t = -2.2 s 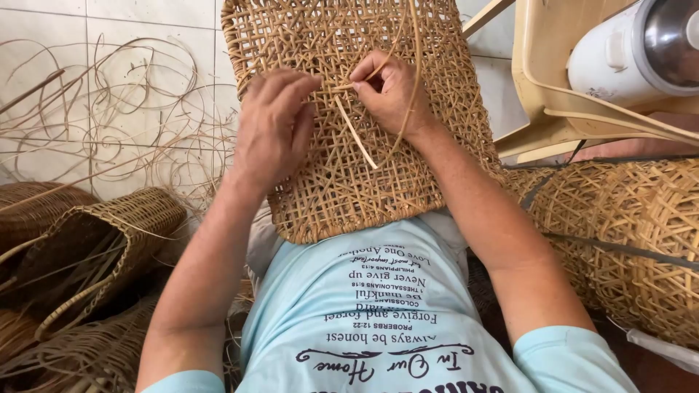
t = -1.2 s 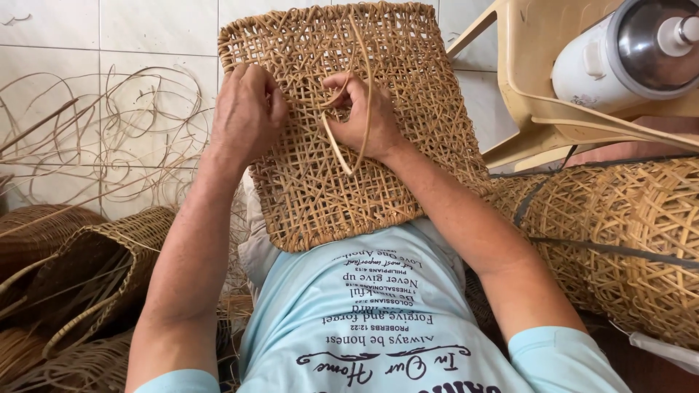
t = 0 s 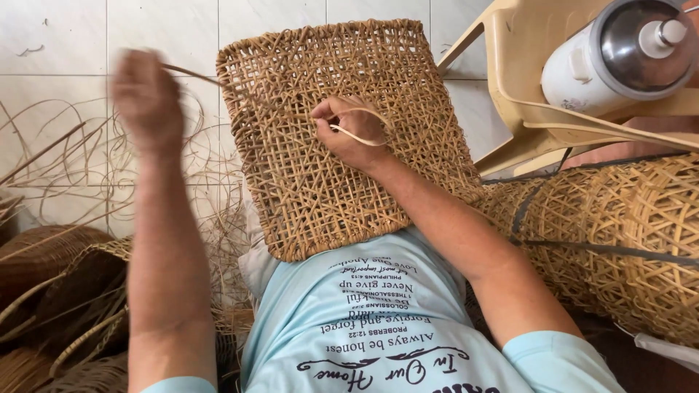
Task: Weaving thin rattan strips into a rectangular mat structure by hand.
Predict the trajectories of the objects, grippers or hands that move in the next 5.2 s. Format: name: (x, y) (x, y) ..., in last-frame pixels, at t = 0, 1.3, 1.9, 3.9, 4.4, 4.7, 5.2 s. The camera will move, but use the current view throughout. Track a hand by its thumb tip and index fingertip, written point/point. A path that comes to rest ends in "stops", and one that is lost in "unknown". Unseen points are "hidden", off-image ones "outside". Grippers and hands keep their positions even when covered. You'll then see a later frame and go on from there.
rectangular woven rattan mat: (344, 136) (340, 134) (344, 137) (313, 143) stops
thin rattan strip: (235, 90) (178, 53) (201, 44) (259, 70) (355, 93) (369, 127) (376, 126)
left hand: (156, 53)/(154, 81) (171, 55)/(218, 62) (214, 41)/(236, 65) unknown
right hand: (321, 121)/(317, 121) (320, 119)/(317, 123) (333, 111)/(322, 111) (291, 113)/(264, 55) (315, 82)/(297, 55) (307, 95)/(298, 96) (302, 97)/(300, 105)

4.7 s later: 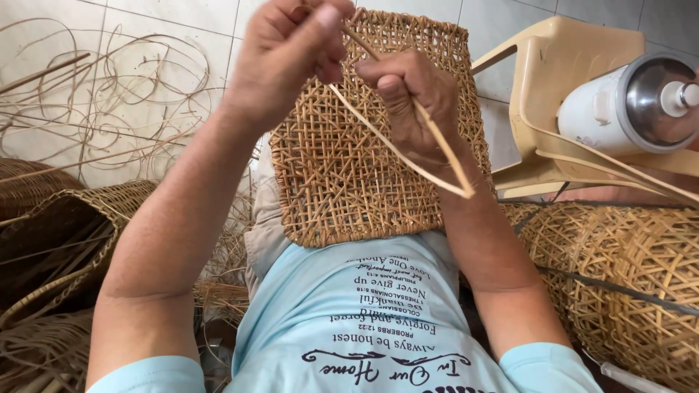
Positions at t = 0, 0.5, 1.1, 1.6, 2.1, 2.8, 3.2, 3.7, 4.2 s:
rectangular woven rattan mat: (371, 131) (371, 131) (371, 131) (362, 129) (359, 123) (361, 124) stops
thin rattan strip: (433, 127) (440, 127) (445, 115) (468, 109) (470, 80) (463, 72) (467, 74) (458, 81) (462, 88)
left hand: (328, 10)/(345, 19) (300, 15)/(329, 18) (315, 47)/(319, 6) (374, 179)/(384, 130) (376, 177)/(388, 137) (378, 181)/(391, 140) stops
right hand: (386, 81)/(366, 79) (380, 82)/(365, 89) (387, 61)/(368, 47) (396, 82)/(385, 77) (397, 87)/(385, 90) (389, 90)/(380, 95) (387, 91)/(380, 96) (381, 95)/(379, 96) (388, 93)/(381, 87)

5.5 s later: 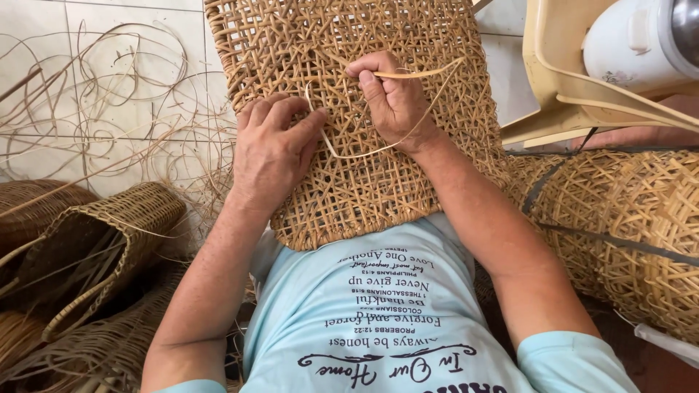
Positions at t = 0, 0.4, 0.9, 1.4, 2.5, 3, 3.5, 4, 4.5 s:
thin rattan strip: (435, 72) (434, 70) (432, 67) (431, 66) (395, 103) (282, 70) (256, 26) (181, 4) (203, 6)
left hand: (321, 129)/(322, 113) (322, 132)/(323, 111) (322, 131)/(323, 112) (322, 130)/(323, 113) (326, 136)/(328, 114) (329, 136)/(327, 122) (313, 123)/(318, 100) (314, 78)/(309, 74) (319, 80)/(316, 84)
right hand: (363, 77)/(353, 73) (363, 77)/(352, 73) (362, 76)/(352, 73) (362, 78)/(351, 75) (363, 66)/(348, 53) (338, 63)/(353, 70) (345, 12)/(326, 11) (325, 55)/(301, 59) (322, 66)/(330, 70)

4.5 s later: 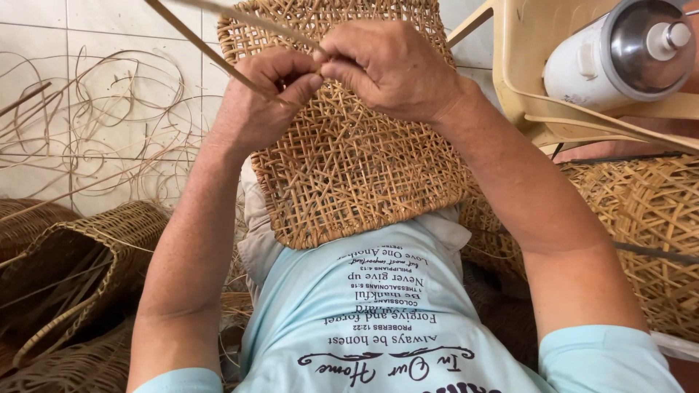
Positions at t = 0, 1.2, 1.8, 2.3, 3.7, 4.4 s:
thin rattan strip: (224, 11) (224, 106) (209, 118) (249, 70) (364, 44) (378, 46)
left hand: (319, 79)/(316, 83) (342, 163)/(343, 125) (336, 158)/(339, 121) (342, 158)/(341, 123) (347, 167)/(352, 126) (343, 162)/(354, 128)
right hand: (323, 63)/(330, 66) (331, 60)/(337, 72) (323, 69)/(322, 70) (323, 69)/(328, 74) (335, 85)/(337, 86) (345, 83)/(346, 88)

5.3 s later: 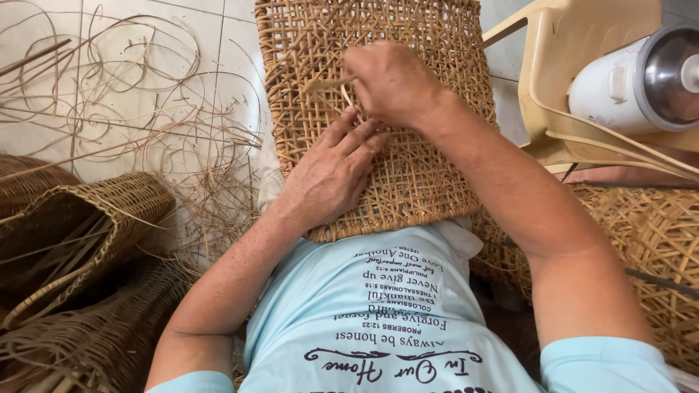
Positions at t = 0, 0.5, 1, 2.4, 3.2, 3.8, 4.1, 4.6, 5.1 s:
thin rattan strip: (315, 86) (429, 29) (416, 38) (404, 22) (398, 13) (384, 15) (358, 15) outside outside
left hand: (368, 171)/(381, 132) (368, 168)/(383, 129) (364, 162)/(382, 123) (328, 75)/(331, 75) (322, 71)/(349, 61) (327, 81)/(328, 68) (290, 21)/(294, 23) (327, 72)/(321, 75) (327, 76)/(319, 77)
right hand: (360, 70)/(360, 78) (365, 78)/(365, 81) (366, 76)/(366, 78) (354, 83)/(355, 85) (353, 85)/(353, 85) (349, 80)/(356, 83) (340, 78)/(346, 86) (331, 82)/(341, 72) (306, 92)/(340, 72)

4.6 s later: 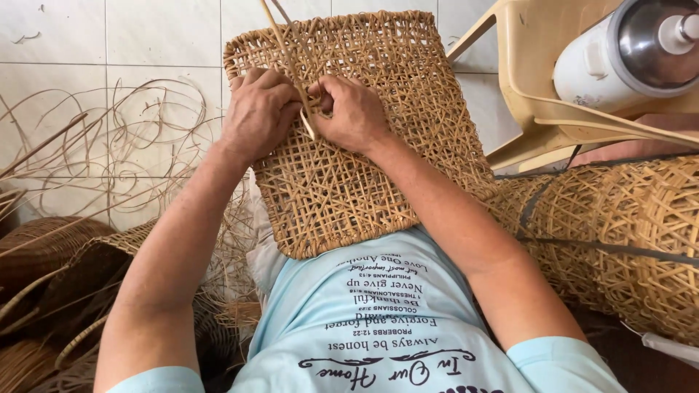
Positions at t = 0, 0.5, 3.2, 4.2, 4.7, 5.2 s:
thin rattan strip: (275, 27) (272, 31) hidden (192, 26) (261, 80) (273, 81)
right hand: (307, 107)/(315, 96) (286, 119)/(314, 96) (324, 100)/(319, 104) (365, 63)/(360, 53) (363, 65)/(359, 54) (375, 65)/(370, 55)

